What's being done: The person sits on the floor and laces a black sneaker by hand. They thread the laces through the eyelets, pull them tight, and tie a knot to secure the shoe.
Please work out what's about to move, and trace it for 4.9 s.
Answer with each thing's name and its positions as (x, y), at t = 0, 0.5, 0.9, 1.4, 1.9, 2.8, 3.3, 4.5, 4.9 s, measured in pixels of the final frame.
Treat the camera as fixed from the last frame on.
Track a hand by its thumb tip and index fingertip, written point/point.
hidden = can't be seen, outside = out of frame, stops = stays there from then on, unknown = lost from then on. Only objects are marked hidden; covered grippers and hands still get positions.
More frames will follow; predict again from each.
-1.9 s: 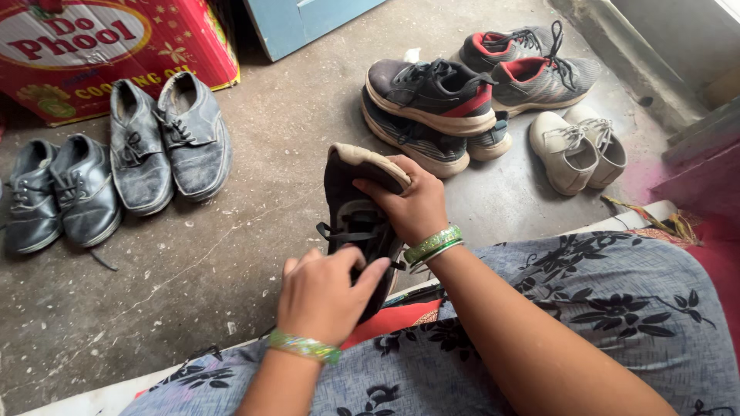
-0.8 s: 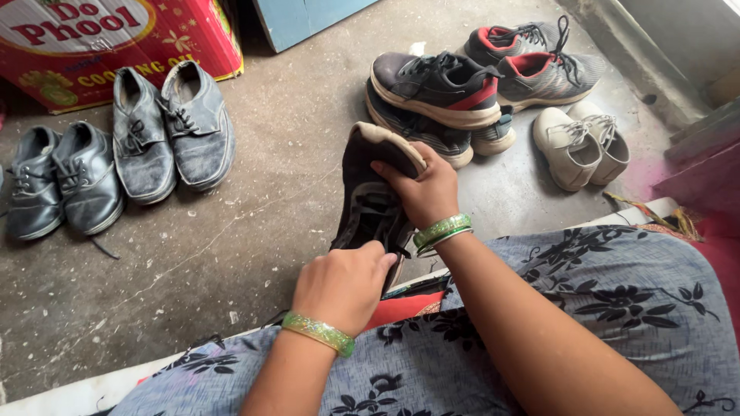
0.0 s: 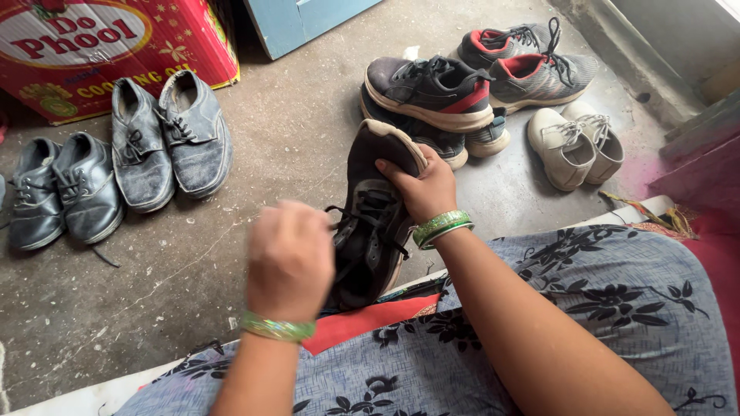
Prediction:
black sneaker with cream sole: (372, 216) (379, 208) (385, 204) (379, 212) (363, 209) (325, 248) (316, 239) stops
black shoelace: (349, 220) (354, 222) (383, 245) (346, 292) (234, 259) (292, 287) (322, 252) (327, 221) (221, 235)
left hand: (329, 229)/(328, 224) (398, 259)/(398, 259) (394, 293)/(398, 288) (325, 305)/(311, 302) (146, 220)/(141, 222) (227, 261)/(199, 252) (311, 248)/(295, 241) (327, 220)/(317, 235) (85, 212)/(91, 203)
right hand: (379, 165)/(393, 153) (382, 166)/(397, 153) (397, 159)/(414, 148) (387, 158)/(404, 148) (372, 179)/(408, 148) (375, 254)/(352, 229) (362, 246)/(358, 240) (364, 234)/(350, 217) (366, 219)/(359, 214)

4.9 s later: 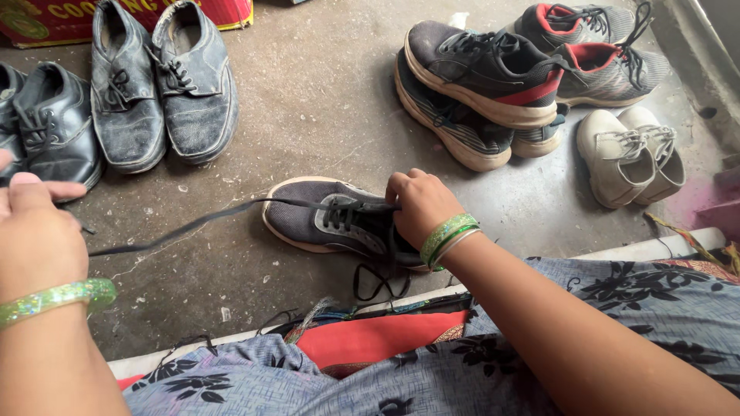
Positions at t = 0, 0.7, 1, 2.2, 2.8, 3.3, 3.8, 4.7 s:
black sneaker with cream sole: (345, 222) (346, 219) (355, 217) (350, 223) (349, 218) (350, 216) (351, 216) (360, 219)
black shoelace: (237, 210) (349, 217) (359, 220) (348, 230) (352, 220) stops
left hand: (77, 172)/(84, 158) (303, 213)/(315, 178) (347, 228)/(347, 221) (342, 246)/(339, 237) (349, 231)/(340, 235) (351, 229)/(342, 235) (350, 231)/(341, 236) (358, 235)/(346, 236)
right hand: (401, 208)/(394, 201) (376, 237)/(382, 235) (366, 252)/(377, 235) (366, 232)/(363, 226) (364, 228)/(361, 219) (365, 231)/(360, 221) (361, 236)/(356, 223) (365, 241)/(356, 229)

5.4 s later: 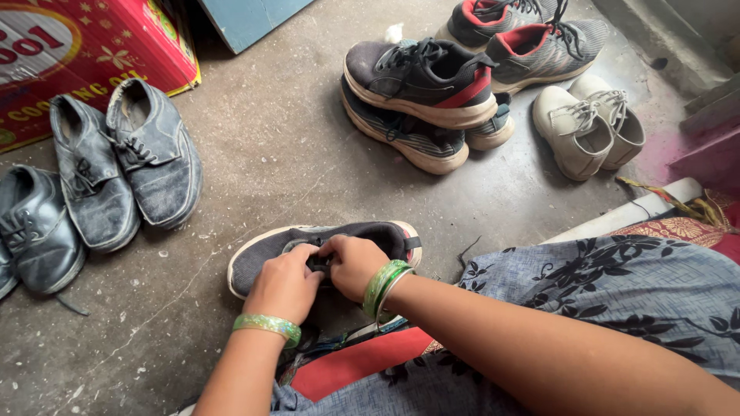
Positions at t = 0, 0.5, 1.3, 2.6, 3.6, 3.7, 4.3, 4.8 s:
black sneaker with cream sole: (323, 258) (324, 257) (331, 271) (329, 256) (317, 247) (317, 246) (311, 250) (302, 249)
black shoelace: (320, 263) (323, 258) (395, 208) (322, 258) (331, 225) (336, 223) (326, 240) (213, 253)
left hand: (318, 274)/(315, 254) (334, 288)/(321, 271) (330, 302)/(318, 280) (351, 278)/(320, 250) (334, 281)/(295, 238) (334, 280)/(297, 238) (305, 224)/(302, 200) (74, 220)/(83, 223)
right hand: (339, 263)/(326, 257) (336, 260)/(331, 255) (536, 43)/(543, 26) (326, 269)/(330, 255) (330, 205)/(355, 208) (340, 202)/(367, 200) (286, 202)/(287, 155) (317, 293)/(316, 262)

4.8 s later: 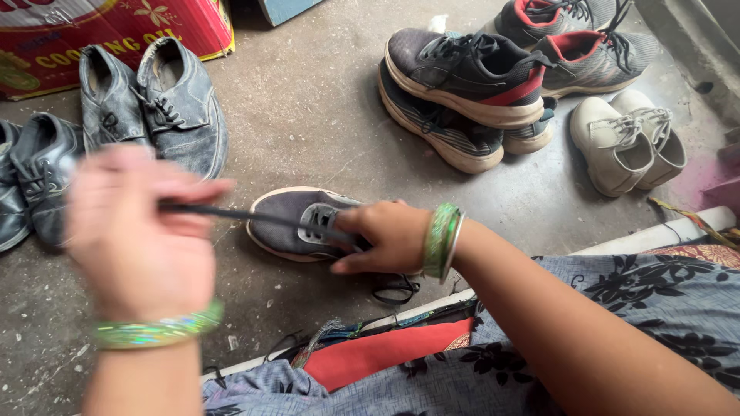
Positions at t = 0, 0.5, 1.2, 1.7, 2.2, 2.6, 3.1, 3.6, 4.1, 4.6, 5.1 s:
black sneaker with cream sole: (335, 228) (336, 229) (342, 236) (320, 229) (316, 223) (325, 224) (329, 232) (324, 233) (327, 274) (352, 273) (358, 259)
black shoelace: (260, 217) (275, 292) (342, 222) (341, 212) (334, 217) (329, 220) (330, 226) (333, 235) (308, 218) (200, 258) (304, 237)
left hand: (132, 163)/(140, 168) (222, 177)/(213, 181) (343, 224)/(336, 227) (337, 208)/(333, 208) (330, 209)/(325, 214) (329, 219)/(327, 212) (322, 228)/(323, 208) (330, 221)/(329, 217) (265, 166)/(264, 173) (52, 171)/(65, 175) (271, 202)/(259, 187)
right hand: (349, 273)/(348, 242) (354, 291)/(326, 289) (361, 207)/(370, 208) (352, 199)/(355, 205) (347, 210)/(345, 203) (358, 237)/(346, 213) (349, 248)/(341, 222) (360, 262)/(354, 208) (374, 251)/(339, 237) (392, 233)/(366, 240) (388, 200)/(367, 195)

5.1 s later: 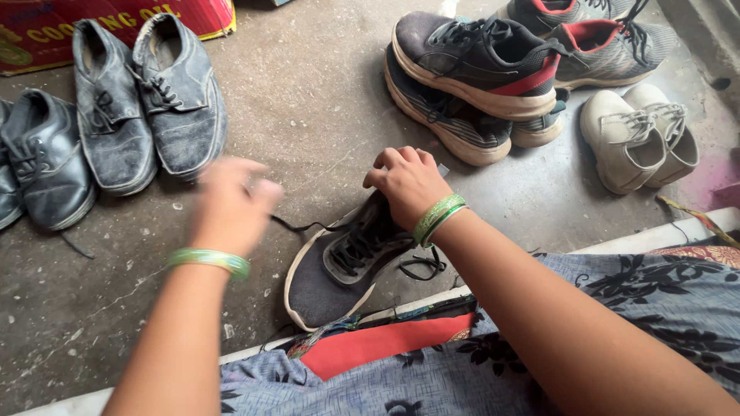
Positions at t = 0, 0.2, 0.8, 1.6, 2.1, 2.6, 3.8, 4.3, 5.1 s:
black sneaker with cream sole: (358, 252) (364, 248) (359, 253) (335, 247) (333, 249) (335, 246) (332, 250) (342, 249) (324, 236)
black shoelace: (303, 228) (325, 229) (307, 199) (201, 206) (226, 202) (245, 261) (326, 250) (356, 249) (348, 232)
left hand: (270, 191)/(257, 175) (348, 233)/(341, 224) (260, 175)/(274, 177) (21, 162)/(26, 156) (42, 145)/(36, 145) (119, 169)/(95, 186) (341, 310)/(343, 307) (347, 254)/(344, 248) (354, 245)/(346, 249)
right hand: (390, 191)/(369, 186) (384, 205)/(363, 204) (391, 213)/(368, 218) (384, 263)/(371, 239) (381, 260)/(372, 243) (374, 254)/(369, 233) (374, 263)/(365, 236) (368, 251)/(369, 237) (364, 242)/(366, 226)

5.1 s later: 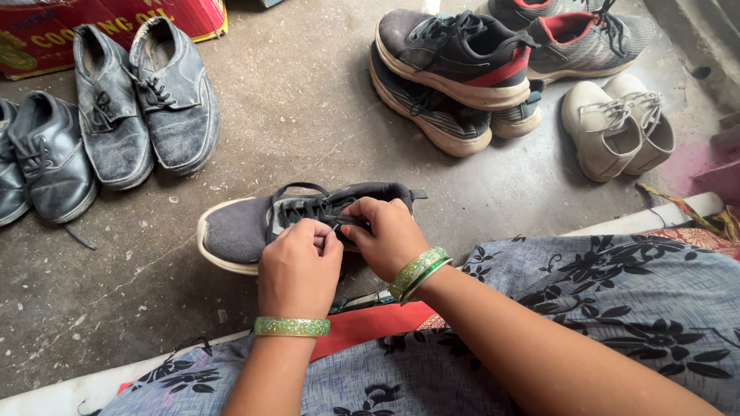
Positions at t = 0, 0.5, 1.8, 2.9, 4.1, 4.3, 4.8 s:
black sneaker with cream sole: (306, 226) (313, 227) (302, 267) (307, 281) (324, 266) (323, 260) (325, 247)
black shoelace: (330, 222) (330, 220) (259, 232) (308, 263) (172, 254) (174, 242) (325, 239)
left hand: (334, 233)/(326, 237) (337, 235)/(330, 242) (151, 185)/(158, 186) (298, 251)/(288, 259) outside outside (317, 237)/(325, 224)
right hand: (345, 232)/(348, 217) (350, 236)/(350, 219) (334, 267)/(339, 268) (336, 296)/(334, 266) (358, 280)/(353, 269) (347, 272)/(350, 258) (365, 253)/(358, 239)

